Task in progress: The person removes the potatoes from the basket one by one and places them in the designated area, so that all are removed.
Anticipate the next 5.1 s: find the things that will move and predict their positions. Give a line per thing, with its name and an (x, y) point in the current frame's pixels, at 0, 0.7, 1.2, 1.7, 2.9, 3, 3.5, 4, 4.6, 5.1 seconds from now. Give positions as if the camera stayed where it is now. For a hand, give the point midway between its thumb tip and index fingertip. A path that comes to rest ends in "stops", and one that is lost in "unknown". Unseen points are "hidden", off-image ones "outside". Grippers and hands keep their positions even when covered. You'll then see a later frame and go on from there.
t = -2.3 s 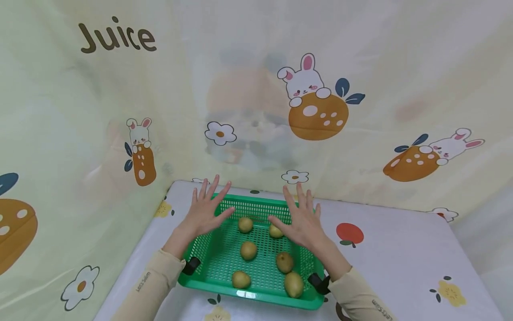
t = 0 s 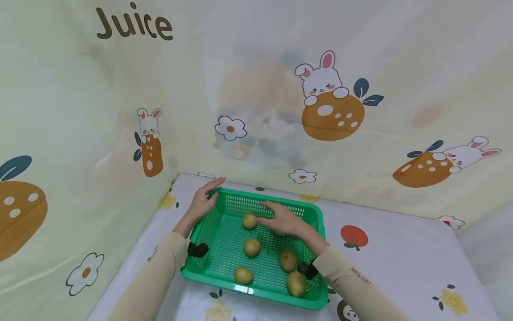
small yellow potato: (249, 221) (249, 221) (249, 221) (249, 221) (246, 222) (246, 222) (247, 222) (247, 213) (257, 198) (271, 196)
right hand: (265, 209) (263, 212) (260, 216) (259, 215) (255, 216) (255, 216) (257, 215) (258, 208) (269, 195) (282, 194)

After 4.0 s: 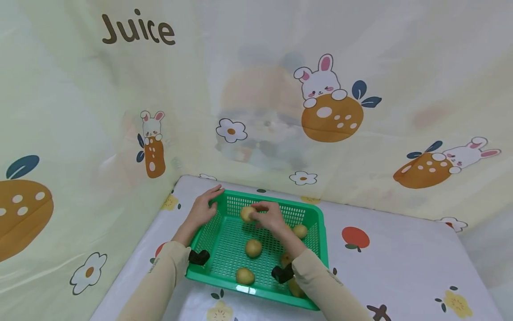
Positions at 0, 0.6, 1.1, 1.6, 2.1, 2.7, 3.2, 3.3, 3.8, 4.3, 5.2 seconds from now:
small yellow potato: (248, 214) (258, 199) (272, 197) (289, 197) (305, 200) (322, 206) (335, 210) (336, 212) (338, 221) (340, 227) (341, 236)
right hand: (258, 209) (269, 196) (282, 195) (300, 195) (317, 197) (333, 202) (347, 207) (348, 209) (349, 217) (351, 223) (351, 232)

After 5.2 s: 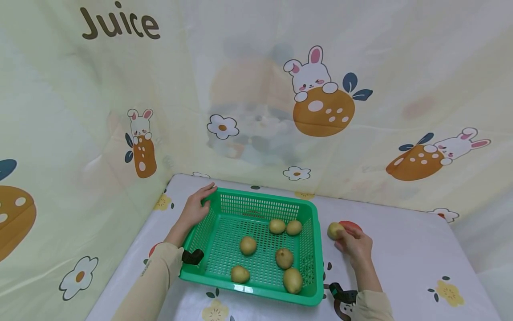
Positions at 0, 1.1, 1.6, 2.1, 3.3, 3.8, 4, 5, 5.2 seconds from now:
right hand: (346, 227) (350, 225) (346, 204) (308, 199) (263, 227) (259, 235) (257, 238) stops

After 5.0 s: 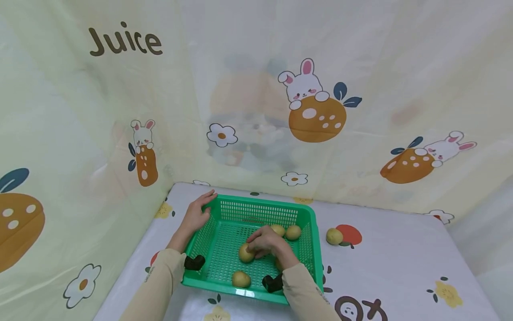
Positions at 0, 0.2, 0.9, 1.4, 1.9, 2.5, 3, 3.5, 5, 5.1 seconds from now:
round yellow potato: (247, 252) (247, 251) (255, 229) (262, 218) (283, 210) (313, 214) (332, 221) (342, 228) (344, 253) (344, 254)
right hand: (255, 244) (255, 242) (265, 223) (273, 214) (295, 206) (325, 210) (343, 217) (351, 222) (353, 247) (353, 248)

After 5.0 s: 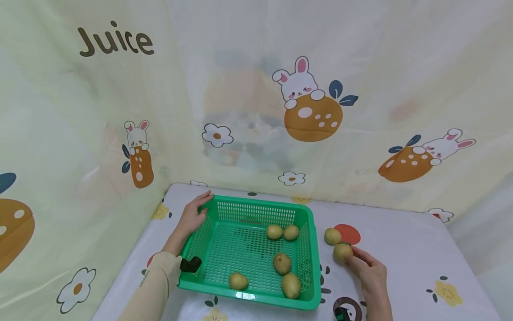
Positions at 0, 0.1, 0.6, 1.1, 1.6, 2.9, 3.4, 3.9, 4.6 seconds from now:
right hand: (352, 247) (352, 248) (352, 250) (351, 231) (317, 215) (256, 233) (247, 253) (244, 265) (244, 273)

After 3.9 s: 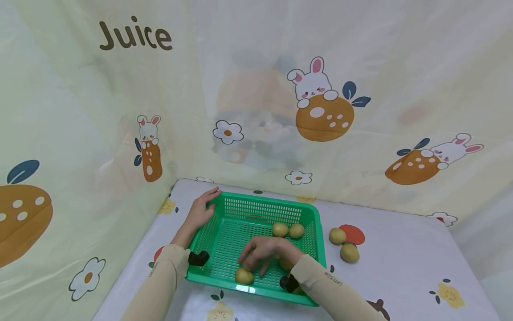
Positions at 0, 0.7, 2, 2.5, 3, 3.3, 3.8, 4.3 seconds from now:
oval yellow potato: (244, 276) (244, 277) (240, 238) (249, 224) (261, 220) (270, 217) (285, 216) (301, 215)
right hand: (251, 261) (251, 269) (251, 232) (260, 220) (273, 215) (281, 213) (296, 212) (313, 212)

